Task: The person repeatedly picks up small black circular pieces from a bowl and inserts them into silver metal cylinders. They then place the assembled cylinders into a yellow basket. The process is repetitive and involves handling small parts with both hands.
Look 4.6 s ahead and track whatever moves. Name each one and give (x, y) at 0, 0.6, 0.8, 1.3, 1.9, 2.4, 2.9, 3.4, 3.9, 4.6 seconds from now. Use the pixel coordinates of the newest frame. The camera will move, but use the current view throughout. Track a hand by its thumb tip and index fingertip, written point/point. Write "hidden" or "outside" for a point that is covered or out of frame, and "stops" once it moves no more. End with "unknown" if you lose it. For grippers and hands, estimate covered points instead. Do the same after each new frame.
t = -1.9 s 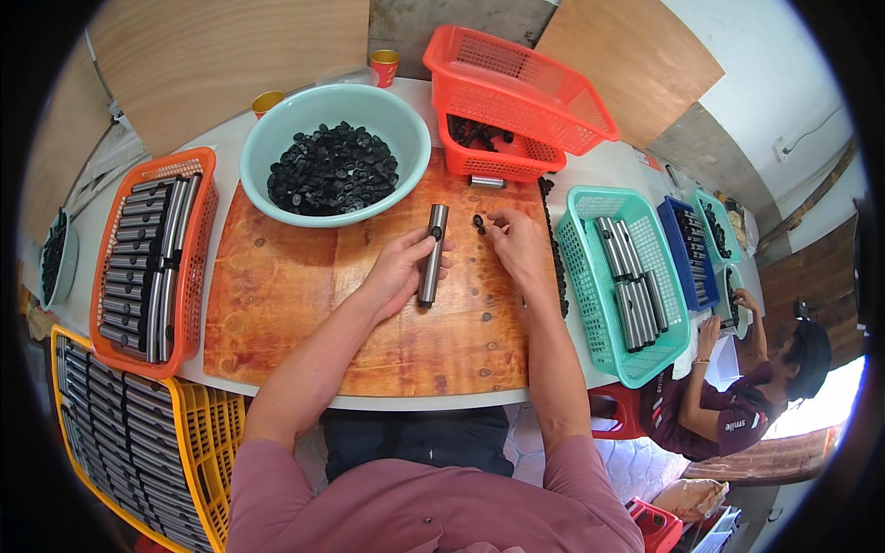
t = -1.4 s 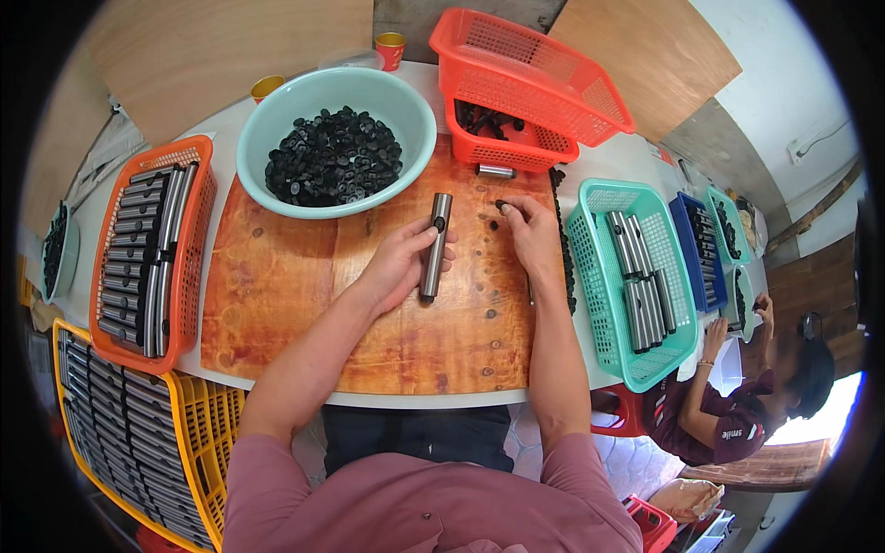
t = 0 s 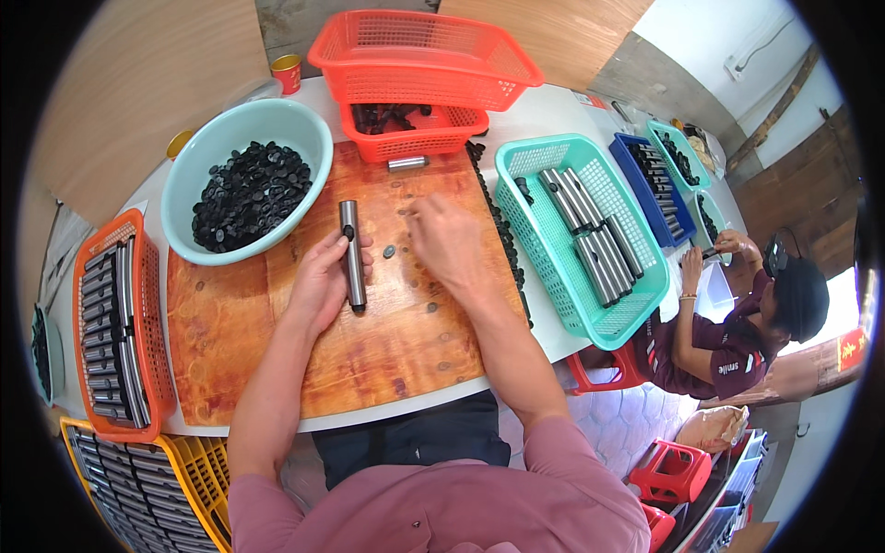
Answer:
silver metal cylinder: (353, 256) (350, 254) (351, 254) (361, 258) (371, 262) (364, 268) (381, 287) (387, 274) (374, 273) (364, 262)
small black oval cap: (389, 252) (390, 250) (391, 248) (393, 240) (369, 242) hidden hidden hidden (383, 254) hidden
left hand: (345, 235)/(359, 231) (338, 236)/(353, 227) (340, 235)/(353, 227) (352, 239)/(366, 232) (365, 245)/(376, 224) (362, 241)/(381, 234) (383, 247)/(398, 267) (392, 248)/(404, 264) (380, 257)/(395, 264) (368, 271)/(363, 246)
right hand: (420, 219)/(422, 214) (392, 255)/(401, 245) (394, 252)/(401, 245) (400, 244)/(404, 232) (382, 251)/(383, 233) (373, 254)/(372, 240) (397, 231)/(395, 218) (411, 221)/(413, 197) (396, 229)/(398, 207) (391, 238)/(383, 222)

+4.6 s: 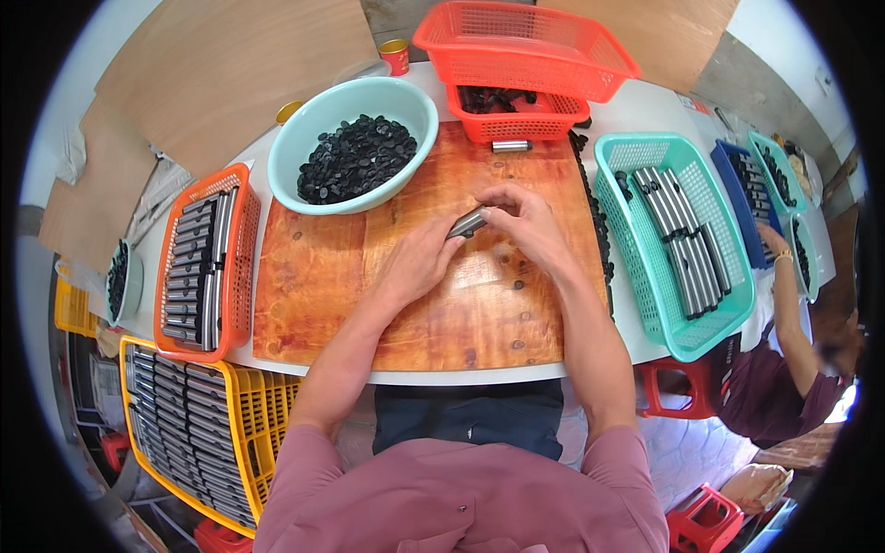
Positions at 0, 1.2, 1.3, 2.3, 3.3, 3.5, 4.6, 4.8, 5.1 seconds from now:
silver metal cylinder: (458, 232) (454, 244) (454, 244) (461, 239) (207, 288) (204, 309) hidden hidden hidden
left hand: (461, 241)/(459, 217) (458, 255)/(457, 235) (459, 255)/(458, 236) (471, 253)/(462, 230) (231, 276)/(220, 260) (222, 274)/(213, 263) (230, 259)/(222, 233) (236, 251)/(231, 228) (239, 251)/(233, 227)
right hand: (486, 213)/(481, 198) (454, 188)/(464, 189) (453, 190)/(463, 189) (500, 172)/(496, 184) (492, 177)/(498, 191) (495, 175)/(501, 190) (486, 182)/(492, 194) stops

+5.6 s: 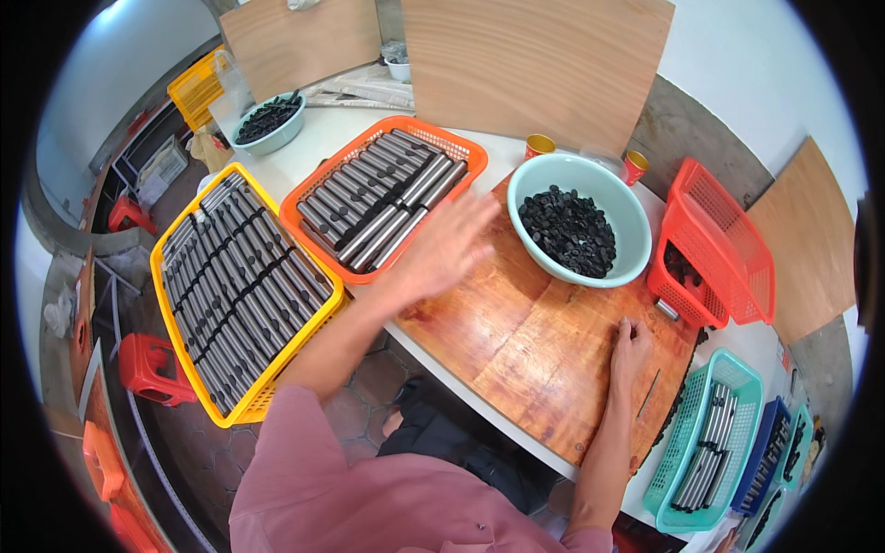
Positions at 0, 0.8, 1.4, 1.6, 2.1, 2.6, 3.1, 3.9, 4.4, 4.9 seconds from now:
left hand: (489, 249)/(492, 203) (300, 191)/(294, 191) (296, 187)/(302, 182) (307, 184)/(312, 179) (332, 182)/(316, 171) (333, 184)/(316, 174) (332, 187)/(311, 167) (329, 187)/(306, 161) (330, 186)/(312, 163) (323, 169)/(323, 166)

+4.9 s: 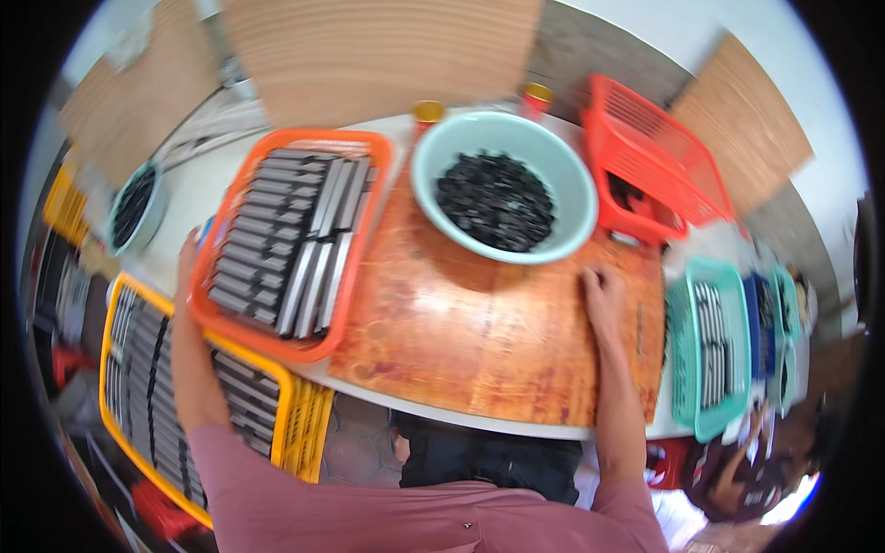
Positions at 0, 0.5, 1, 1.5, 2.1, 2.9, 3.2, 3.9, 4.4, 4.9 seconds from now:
silver metal cylinder: hidden hidden hidden hidden hidden hidden (731, 296) (581, 284) (583, 295) (581, 294)
left hand: (208, 234)/(207, 229) (204, 247)/(204, 229) (165, 197)/(159, 182) (494, 246)/(506, 230) (563, 280)/(566, 274) (581, 284)/(580, 278) (586, 283)/(585, 276) (586, 277)/(590, 273) (587, 288)/(591, 279) (580, 294)/(583, 272)
right hand: (588, 270)/(588, 275) (581, 269)/(582, 274) (576, 268)/(578, 272) (574, 264)/(578, 260) (701, 354)/(702, 348) (695, 317)/(698, 316) (731, 306)/(739, 294) (584, 299)/(590, 284) (580, 309)/(593, 294) (580, 308)/(590, 293)

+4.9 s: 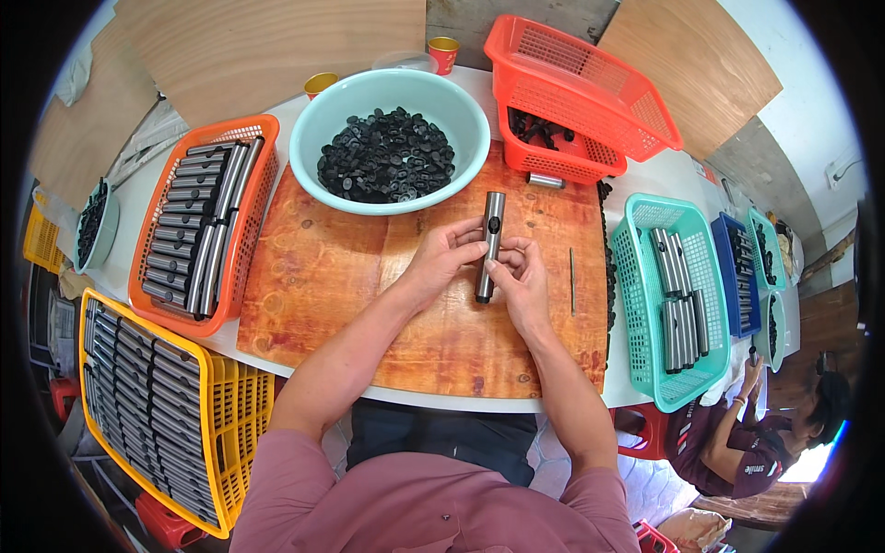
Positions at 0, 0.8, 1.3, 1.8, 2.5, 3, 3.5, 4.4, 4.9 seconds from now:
silver metal cylinder: (489, 246) (469, 246) (460, 249) (449, 255) (460, 246) (458, 249) (452, 252) (453, 235) (449, 233)
handful of black oval caps: hidden hidden hidden (352, 165) (373, 157) (378, 165) (375, 165) (519, 153) (527, 211)
left hand: (486, 245)/(493, 222) (471, 230)/(482, 222) (482, 238)/(482, 220) (469, 206)/(475, 216) (481, 212)/(480, 203) (476, 211)/(477, 206) (472, 211)/(475, 219) (475, 224)/(471, 212) (470, 223)/(469, 203)
right hand: (489, 262)/(503, 244) (474, 272)/(489, 261) (463, 214)/(469, 174) (372, 186)/(355, 153) (385, 177)/(381, 150) (385, 179)/(385, 160) (390, 174)/(382, 163) (509, 161)/(509, 156) (525, 214)/(530, 204)

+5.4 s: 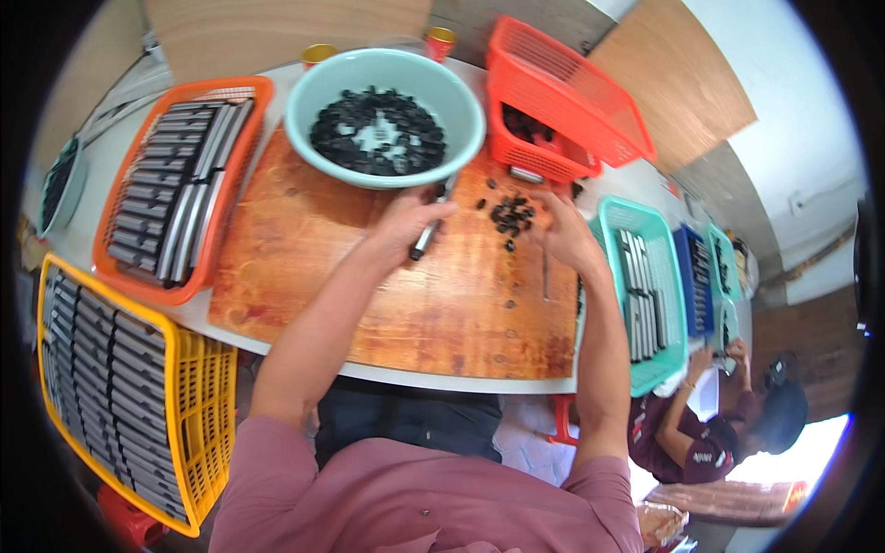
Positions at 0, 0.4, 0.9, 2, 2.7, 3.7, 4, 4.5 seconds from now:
silver metal cylinder: (433, 217) (445, 222) (447, 227) (447, 227) (452, 230) stops
left hand: (460, 208)/(457, 189) (465, 202)/(461, 194) (461, 192)/(466, 190) (462, 199)/(468, 208) (466, 204)/(473, 208) stops
right hand: (530, 234)/(534, 196) (518, 221)/(527, 208) (490, 205)/(491, 206) (465, 228)/(464, 223) (473, 235)/(470, 228) (484, 225)/(483, 230) (477, 224)/(475, 228) (474, 228)/(473, 226)

